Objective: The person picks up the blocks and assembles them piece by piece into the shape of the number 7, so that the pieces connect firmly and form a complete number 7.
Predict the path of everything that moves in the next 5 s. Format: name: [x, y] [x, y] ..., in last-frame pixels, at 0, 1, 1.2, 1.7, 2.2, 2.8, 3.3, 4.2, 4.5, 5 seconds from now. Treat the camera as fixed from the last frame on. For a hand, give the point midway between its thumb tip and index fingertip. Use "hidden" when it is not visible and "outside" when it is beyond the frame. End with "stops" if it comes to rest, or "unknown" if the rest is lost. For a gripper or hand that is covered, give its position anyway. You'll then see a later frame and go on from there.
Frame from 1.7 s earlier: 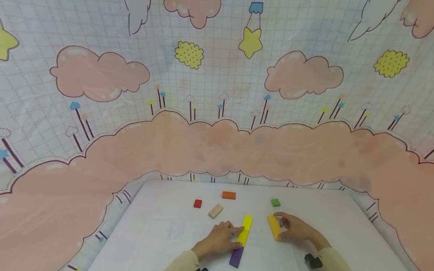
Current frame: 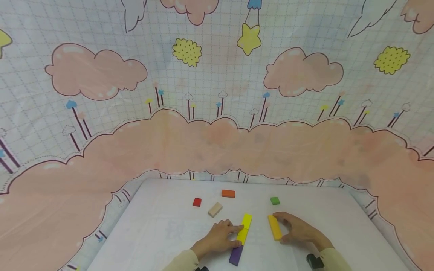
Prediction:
long amber block: [275, 227] [274, 219] [274, 217] [272, 210] [267, 207] [262, 206] [258, 204] [254, 204] stops
right hand: [271, 228] [270, 219] [269, 217] [267, 210] [262, 206] [256, 206] [253, 204] stops

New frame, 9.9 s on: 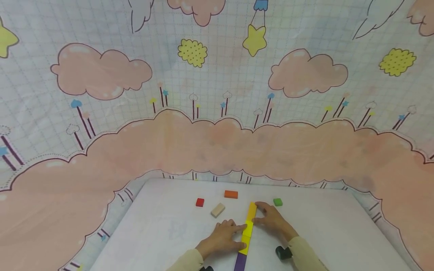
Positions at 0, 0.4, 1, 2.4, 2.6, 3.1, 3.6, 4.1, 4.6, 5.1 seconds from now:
right hand: [249, 211] [249, 212] [253, 208] [275, 197] [276, 199] [275, 200] [276, 200] [276, 201] stops

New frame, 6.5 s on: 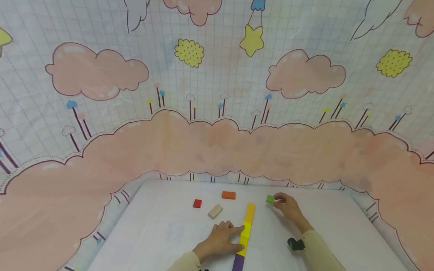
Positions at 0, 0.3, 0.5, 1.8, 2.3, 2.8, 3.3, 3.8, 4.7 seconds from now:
small green block: [270, 199] [267, 198] [264, 197] [255, 197] stops
right hand: [270, 200] [266, 198] [264, 198] [254, 198] stops

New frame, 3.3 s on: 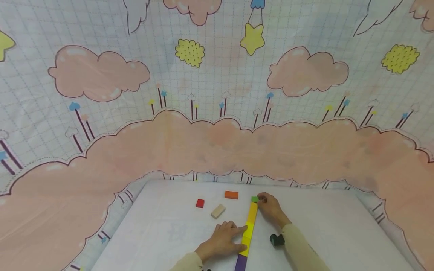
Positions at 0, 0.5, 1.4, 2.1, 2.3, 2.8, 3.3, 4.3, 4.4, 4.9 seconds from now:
left hand: [243, 237] [243, 237] [243, 237] [243, 237] [243, 237] [243, 235] [235, 227] [220, 196] [220, 195] [221, 189]

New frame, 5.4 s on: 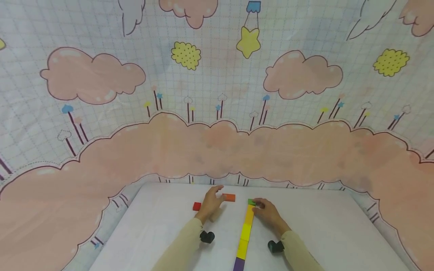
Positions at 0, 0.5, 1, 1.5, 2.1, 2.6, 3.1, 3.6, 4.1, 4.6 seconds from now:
left hand: [220, 191] [220, 192] [221, 195] [221, 197] [222, 199] [221, 198] [220, 196] [221, 197] [223, 198] [225, 199]

